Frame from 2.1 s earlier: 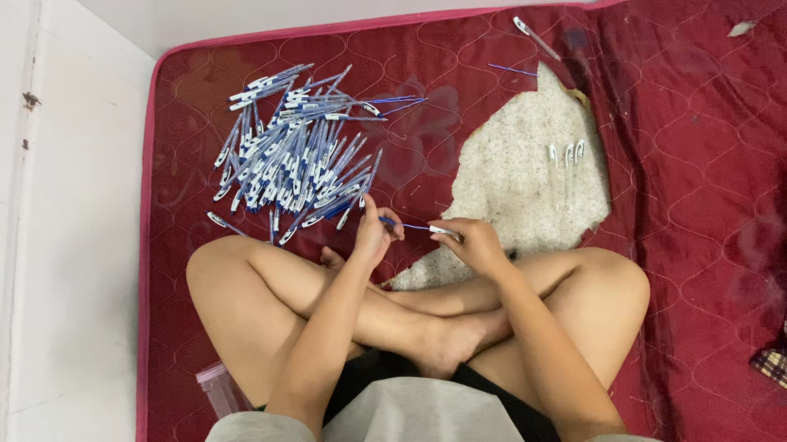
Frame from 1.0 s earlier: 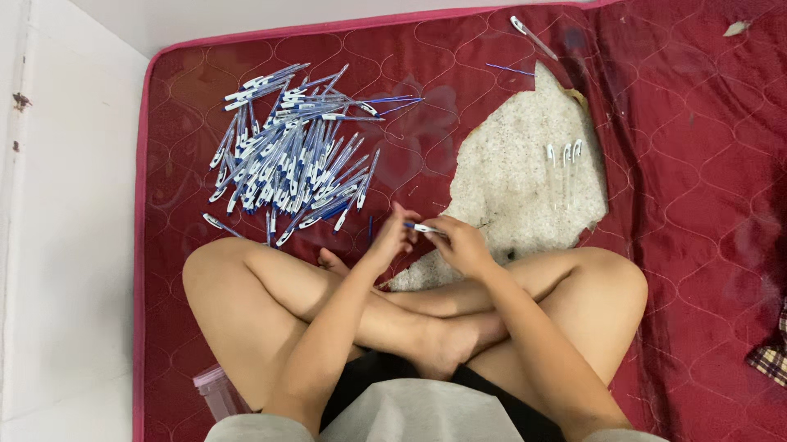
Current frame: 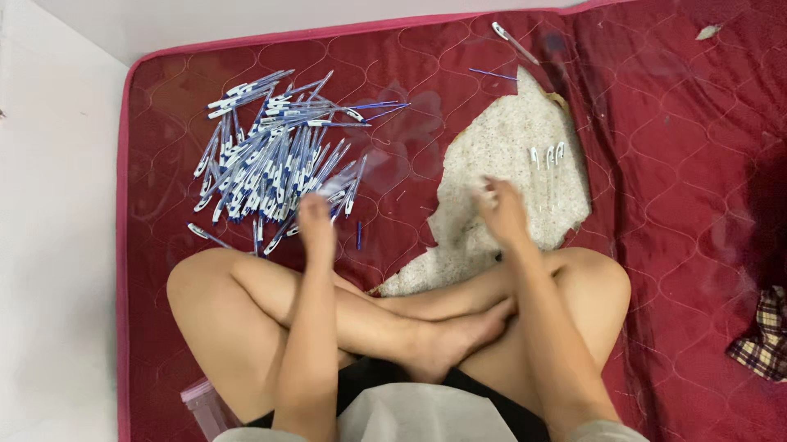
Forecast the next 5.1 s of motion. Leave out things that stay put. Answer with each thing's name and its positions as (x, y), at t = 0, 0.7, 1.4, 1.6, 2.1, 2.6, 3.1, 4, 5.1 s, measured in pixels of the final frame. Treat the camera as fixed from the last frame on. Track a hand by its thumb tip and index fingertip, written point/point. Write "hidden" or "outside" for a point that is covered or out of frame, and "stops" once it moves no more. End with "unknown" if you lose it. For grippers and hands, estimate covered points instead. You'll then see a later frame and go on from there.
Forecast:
clear pen barrel with white clip: (534, 168) (527, 177) (459, 192) (459, 191) (474, 164) (471, 172) (494, 156) (458, 196) (420, 271)
blue ink refill: (387, 112) (387, 112) (387, 112) (387, 112) (387, 112) (387, 112) (393, 113) (420, 199) (405, 258)
left hand: (325, 197)/(327, 198) (412, 213)/(415, 201) (434, 201)/(435, 199) (431, 199)/(432, 197) (439, 171)/(442, 169) (447, 184)/(440, 182) (389, 130)/(381, 116) (400, 210)/(408, 200) (397, 259)/(397, 255)
right hand: (471, 193)/(484, 178) (520, 181)/(522, 177) (449, 199)/(439, 196) (448, 200)/(442, 194) (457, 176)/(447, 167) (452, 188)/(440, 178) (487, 147)/(475, 169) (448, 193)/(436, 190) (410, 264)/(404, 257)

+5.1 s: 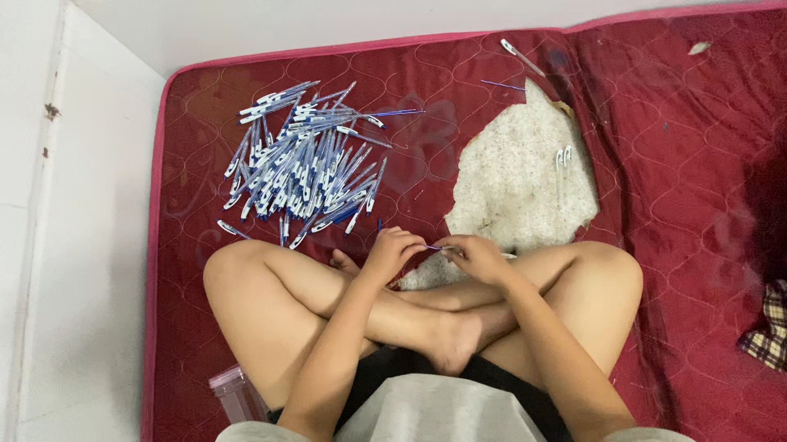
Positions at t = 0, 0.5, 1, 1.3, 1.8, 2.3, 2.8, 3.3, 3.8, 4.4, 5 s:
clear pen barrel with white clip: (455, 250) (455, 242) (462, 237) (461, 238) (457, 240) (458, 241) (458, 242) (454, 249) hidden hidden hidden
clear pen barrel with white clip: (559, 169) (559, 169) (559, 169) (559, 169) (559, 169) (559, 169) (559, 169) (559, 169) (559, 169) (572, 176) (533, 195)
blue ink refill: (434, 247) (426, 237) (439, 231) (437, 233) (434, 234) (435, 235) hidden hidden hidden hidden hidden
blue pen plunger: (380, 225) (396, 227) (415, 230) (419, 227) (416, 229) (416, 229) (434, 231) hidden hidden hidden hidden
left hand: (428, 246)/(427, 244) (391, 230)/(375, 220) (421, 232)/(420, 227) (420, 227)/(418, 218) (410, 213)/(411, 204) (410, 215)/(411, 207) (424, 222)/(429, 217) (440, 254)/(442, 256) (313, 178)/(311, 185) (434, 196)/(426, 186) (459, 241)/(439, 220)
right hand: (440, 250)/(434, 245) (439, 241)/(433, 235) (451, 234)/(444, 228) (449, 235)/(443, 230) (444, 238)/(436, 232) (445, 239)/(438, 234) (447, 236)/(441, 231) (442, 254)/(440, 249) (548, 189)/(563, 177) (573, 189)/(575, 187) (532, 201)/(537, 207)

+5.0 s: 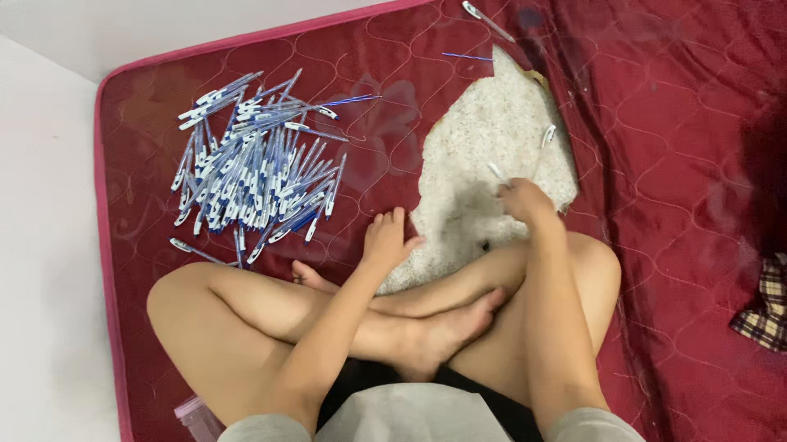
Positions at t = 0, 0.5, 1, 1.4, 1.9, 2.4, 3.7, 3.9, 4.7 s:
clear pen barrel with white clip: (502, 179) (543, 178) (530, 177) (484, 173) (390, 219) (396, 215) (399, 213) (399, 212) (428, 148)
torn red fabric flap: (405, 217) (378, 216) (379, 220) (380, 220) (398, 199) stops
left hand: (424, 239)/(401, 217) (382, 219)/(366, 211) (376, 234)/(363, 215) (376, 233)/(363, 221) (387, 239)/(382, 233) (367, 213)/(368, 214) (380, 217)/(377, 197) (383, 216)/(375, 192) (354, 111)/(351, 104)
right hand: (497, 190)/(504, 195) (535, 185)/(529, 190) (525, 186)/(519, 192) (486, 183)/(486, 178) (393, 220)/(375, 201) (397, 221)/(403, 226) (395, 216)/(396, 210) (393, 219)/(394, 211) (419, 160)/(418, 157)

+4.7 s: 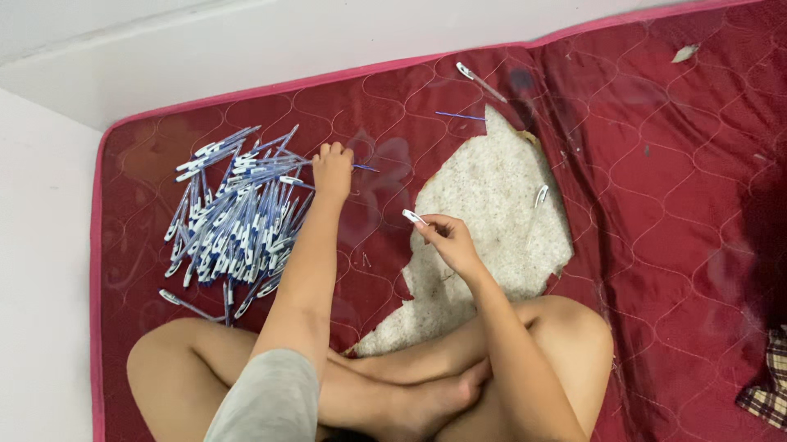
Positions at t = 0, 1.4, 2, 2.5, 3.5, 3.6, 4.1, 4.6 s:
clear pen barrel with white clip: (421, 222) (400, 269) (396, 303) (408, 283) (399, 297) stops
blue ink refill: (348, 165) (366, 272) (368, 305) (381, 283) (373, 302) stops
blue ink refill: (364, 168) (363, 210) stops
left hand: (352, 165)/(350, 158) (347, 276)/(355, 270) (367, 290)/(354, 272) (286, 294)/(281, 290) (348, 295)/(356, 289) (349, 296)/(357, 289) stops
right hand: (415, 224)/(413, 220) (392, 271)/(389, 263) (379, 309)/(364, 295) (392, 287)/(382, 275) (382, 302)/(372, 290) (382, 302)/(372, 291) (382, 304)/(372, 293) (388, 301)/(378, 294)

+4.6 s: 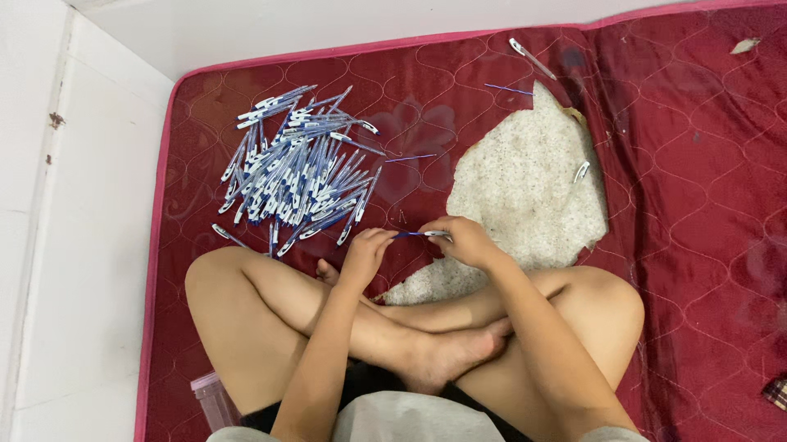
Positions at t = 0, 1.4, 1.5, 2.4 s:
clear pen barrel with white clip: (440, 233) (426, 248) (425, 248) hidden
left hand: (392, 238)/(400, 233) (416, 256)/(408, 250) (416, 254)/(408, 251) (385, 213)/(383, 208)
right hand: (428, 237)/(418, 231) (419, 257)/(416, 241) (419, 256)/(415, 242) (577, 186)/(584, 179)

